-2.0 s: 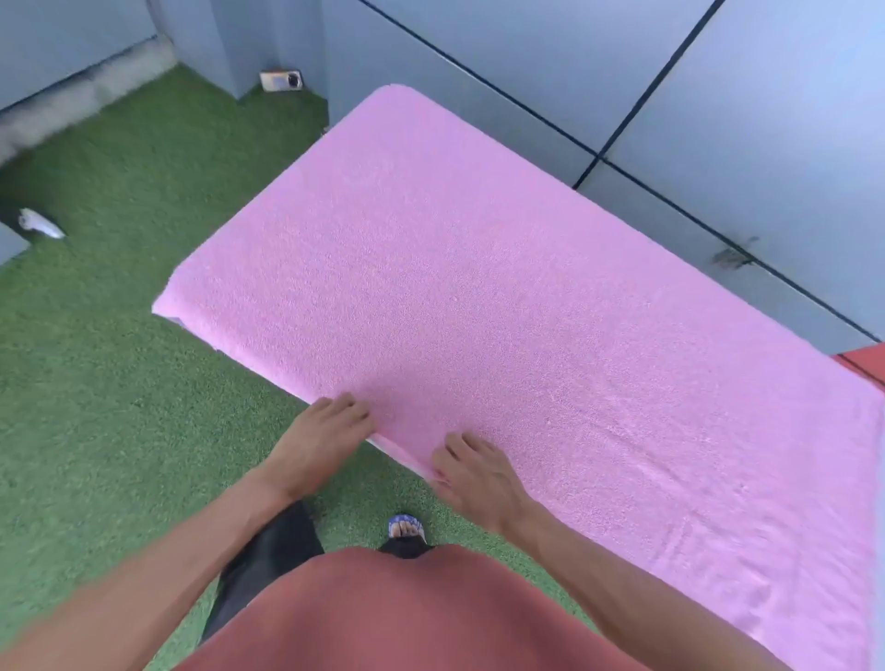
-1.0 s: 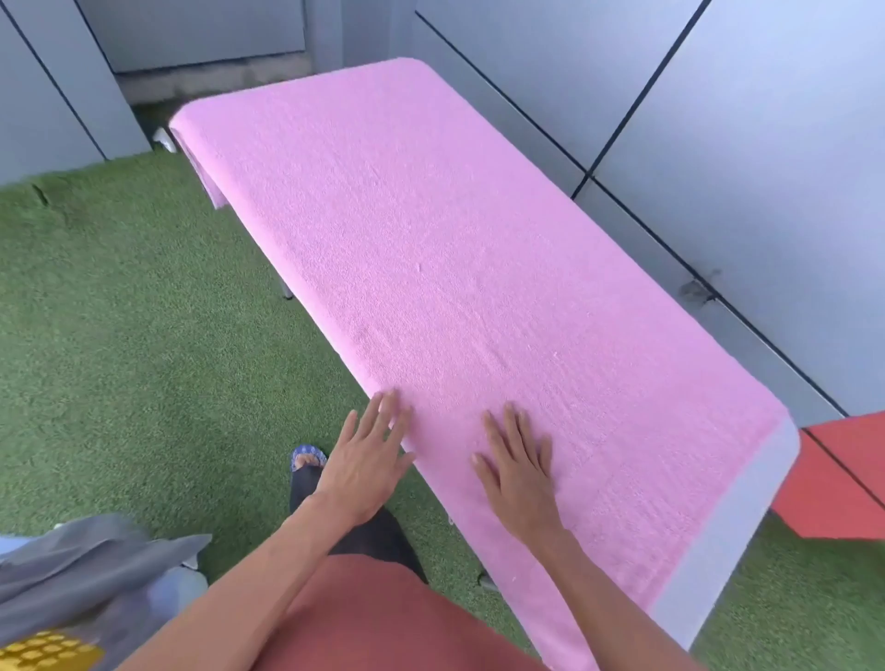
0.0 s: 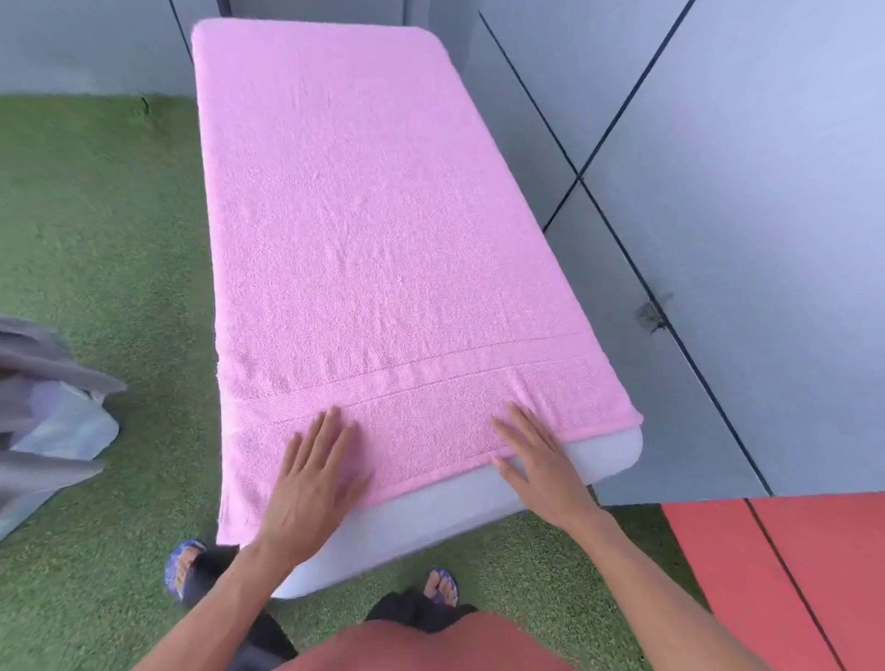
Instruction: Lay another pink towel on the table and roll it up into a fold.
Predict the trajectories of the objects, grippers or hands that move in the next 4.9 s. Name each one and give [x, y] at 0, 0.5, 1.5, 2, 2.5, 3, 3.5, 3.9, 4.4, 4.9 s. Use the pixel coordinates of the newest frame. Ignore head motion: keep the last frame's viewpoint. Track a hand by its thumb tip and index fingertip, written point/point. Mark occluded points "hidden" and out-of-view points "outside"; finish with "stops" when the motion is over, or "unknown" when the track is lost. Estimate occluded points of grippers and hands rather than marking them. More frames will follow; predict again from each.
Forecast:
left hand: [363, 474]/[352, 425] [272, 559]/[291, 518] [292, 528]/[286, 517] [265, 526]/[280, 513] [267, 537]/[279, 502] [263, 524]/[280, 497] [263, 500]/[270, 489] [263, 507]/[270, 475] [265, 478]/[265, 464] [266, 528]/[270, 472]
right hand: [499, 458]/[493, 416] [625, 426]/[605, 412] [620, 431]/[608, 411] [621, 405]/[616, 408] [617, 402]/[610, 402] [620, 396]/[601, 390] [612, 384]/[606, 382] [609, 392]/[594, 377] [609, 387]/[610, 379] [607, 400]/[597, 374]

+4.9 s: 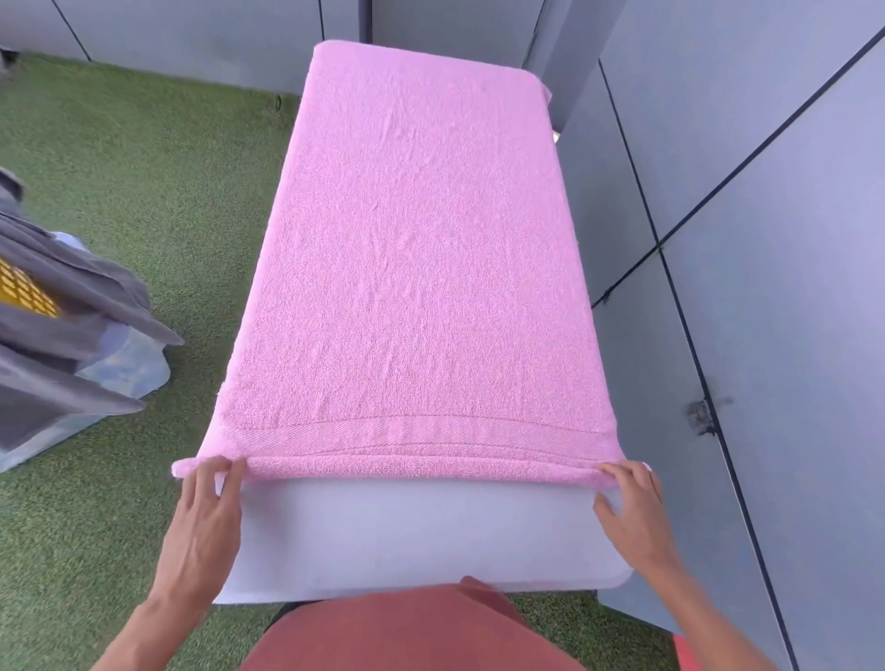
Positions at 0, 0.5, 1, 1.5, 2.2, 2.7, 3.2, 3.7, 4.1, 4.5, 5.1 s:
pink towel: [420, 268] [419, 267] [418, 264] [418, 267] [419, 259] [420, 257] [420, 252] [421, 252] [421, 252] [421, 258] [420, 246]
left hand: [213, 522]/[233, 470] [223, 476]/[231, 463] [230, 486]/[242, 455] [222, 465]/[238, 448] [230, 460]/[247, 432] [236, 425]/[241, 420] [242, 436]/[252, 418] [246, 421]/[251, 415] [237, 448]/[255, 413] [238, 434]/[250, 419] [244, 427]/[256, 401]
right hand: [604, 503]/[600, 471] [612, 488]/[602, 481] [596, 494]/[595, 463] [608, 476]/[598, 466] [597, 456]/[583, 436] [595, 440]/[594, 432] [601, 446]/[590, 426] [595, 440]/[596, 430] [600, 448]/[584, 420] [602, 455]/[588, 438] [594, 441]/[582, 413]

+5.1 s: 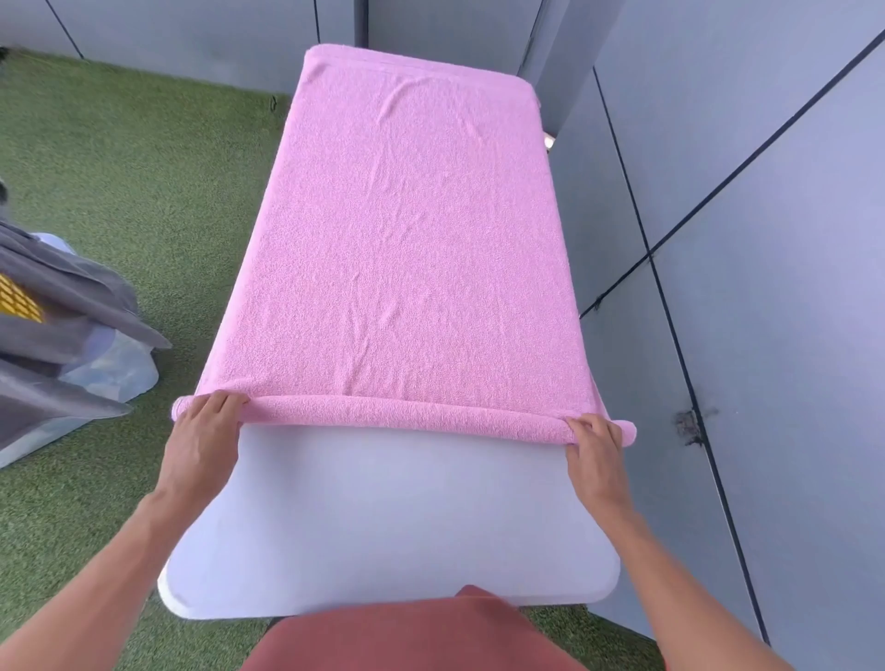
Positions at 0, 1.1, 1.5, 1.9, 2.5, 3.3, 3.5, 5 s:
pink towel: [407, 256] [406, 256] [409, 265] [409, 262] [406, 273] [408, 279] [409, 277] [410, 288]
left hand: [225, 438]/[238, 411] [218, 436]/[238, 420] [225, 422]/[234, 415] [239, 428]/[251, 401] [232, 430]/[241, 418] [241, 416]/[241, 405] [246, 446]/[247, 418] [239, 445]/[255, 422]

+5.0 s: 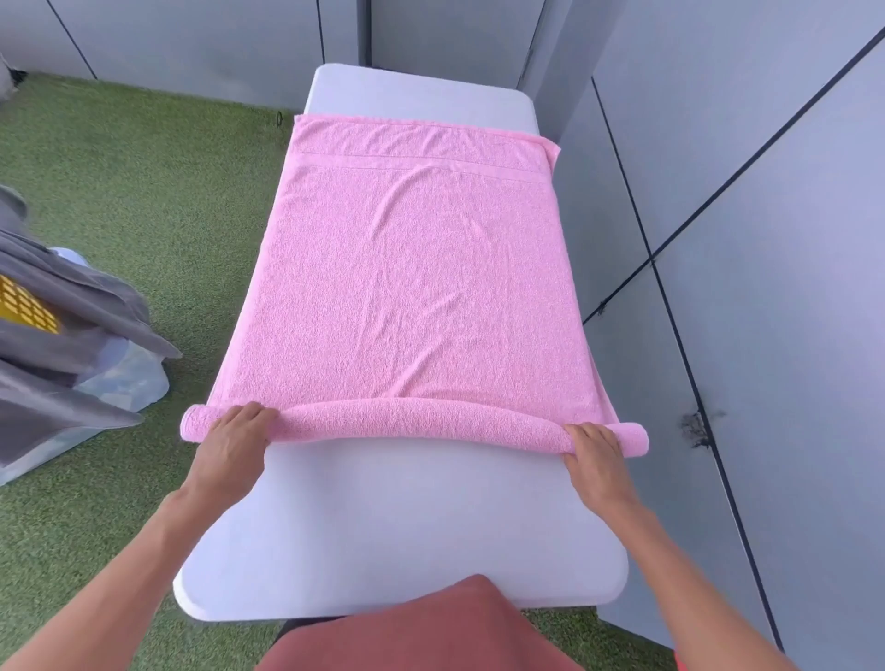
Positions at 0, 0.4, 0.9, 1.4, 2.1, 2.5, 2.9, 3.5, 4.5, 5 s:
pink towel: [415, 295] [414, 289] [417, 283] [416, 306] [415, 315] [418, 309] [416, 310] [417, 318] [418, 326] [416, 345]
left hand: [250, 449]/[265, 427] [251, 414]/[261, 406] [262, 424]/[279, 405] [258, 428]/[271, 413] [265, 471]/[273, 443] [274, 462]/[278, 426] [270, 433]/[279, 418] [293, 453]/[282, 414] [314, 452]/[292, 404] [276, 475]/[282, 442]
right hand: [571, 459]/[566, 434] [579, 434]/[571, 421] [563, 426]/[559, 399] [576, 433]/[581, 418] [569, 453]/[563, 438] [559, 461]/[567, 429] [569, 445]/[563, 427] [550, 468]/[568, 430] [539, 464]/[559, 421] [561, 470]/[553, 440]

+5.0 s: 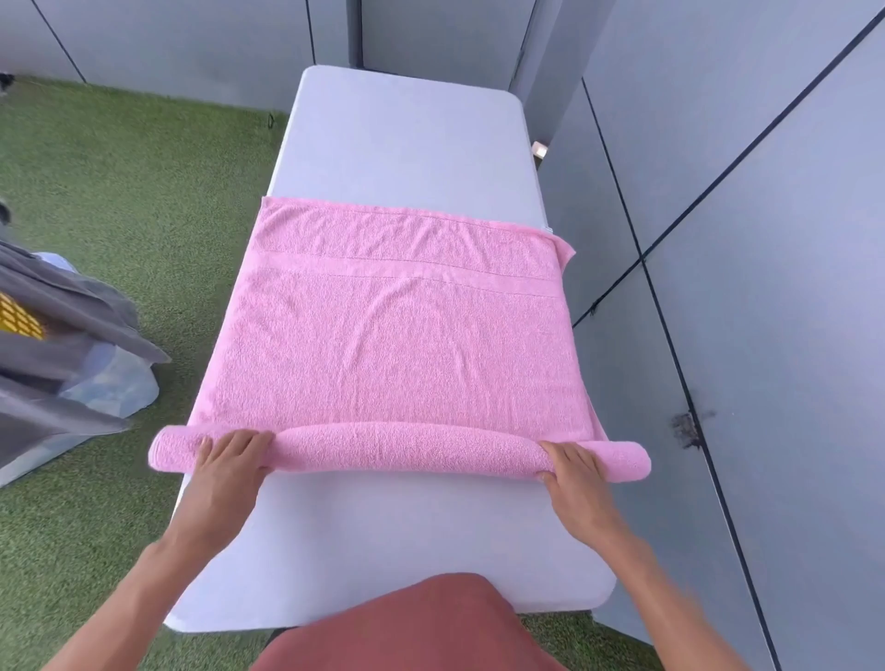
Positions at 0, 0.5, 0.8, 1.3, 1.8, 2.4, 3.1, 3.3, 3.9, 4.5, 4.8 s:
pink towel: [401, 349] [400, 339] [400, 337] [401, 356] [399, 364] [402, 360] [401, 380] [402, 373] [404, 397] [402, 407] [398, 420]
left hand: [259, 482]/[264, 449] [280, 472]/[277, 415] [272, 460]/[279, 420] [267, 444]/[281, 417] [278, 460]/[283, 422] [288, 452]/[291, 405] [289, 467]/[287, 415] [292, 444]/[293, 406] [293, 461]/[289, 406] [296, 448]/[297, 406] [290, 454]/[297, 416]
right hand: [548, 473]/[540, 443] [519, 477]/[539, 428] [535, 452]/[533, 425] [534, 443]/[541, 429] [534, 459]/[535, 426] [520, 451]/[536, 411] [515, 461]/[531, 418] [515, 445]/[528, 410] [508, 471]/[523, 425] [519, 458]/[531, 415] [520, 454]/[528, 420]

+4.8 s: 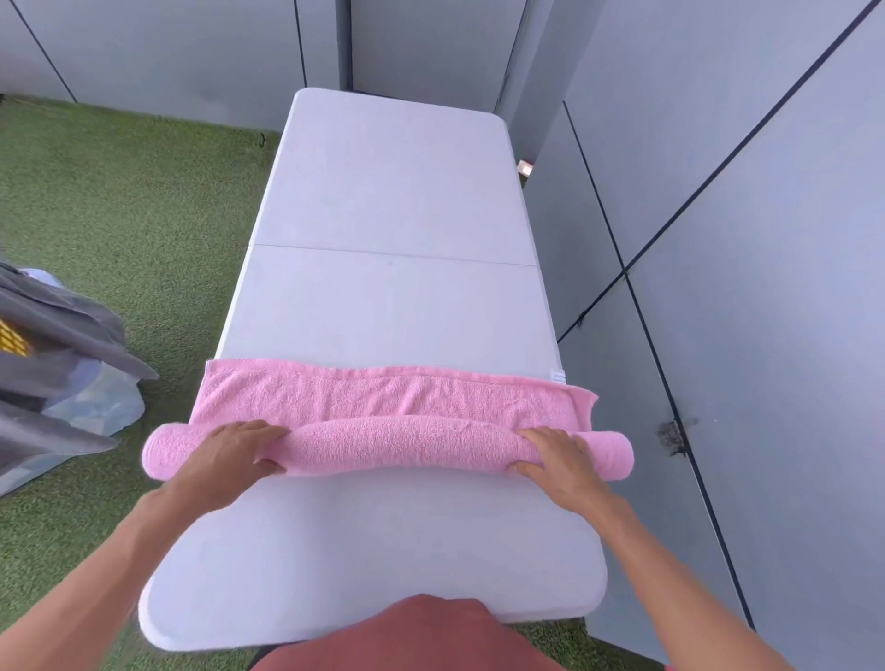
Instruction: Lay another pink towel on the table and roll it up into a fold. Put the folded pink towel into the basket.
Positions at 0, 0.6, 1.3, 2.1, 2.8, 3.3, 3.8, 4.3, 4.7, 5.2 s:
pink towel: [390, 430] [393, 440] [392, 413] [430, 437] [314, 436] outside outside outside outside outside
left hand: [282, 466]/[288, 428] [285, 469]/[292, 428] [282, 429]/[273, 409] [441, 467]/[409, 465] [277, 474]/[268, 485] outside outside outside outside outside
right hand: [510, 462]/[517, 428] [502, 468]/[504, 432] [523, 437]/[538, 437] [453, 457]/[468, 424] [320, 507]/[354, 418] outside outside outside outside outside

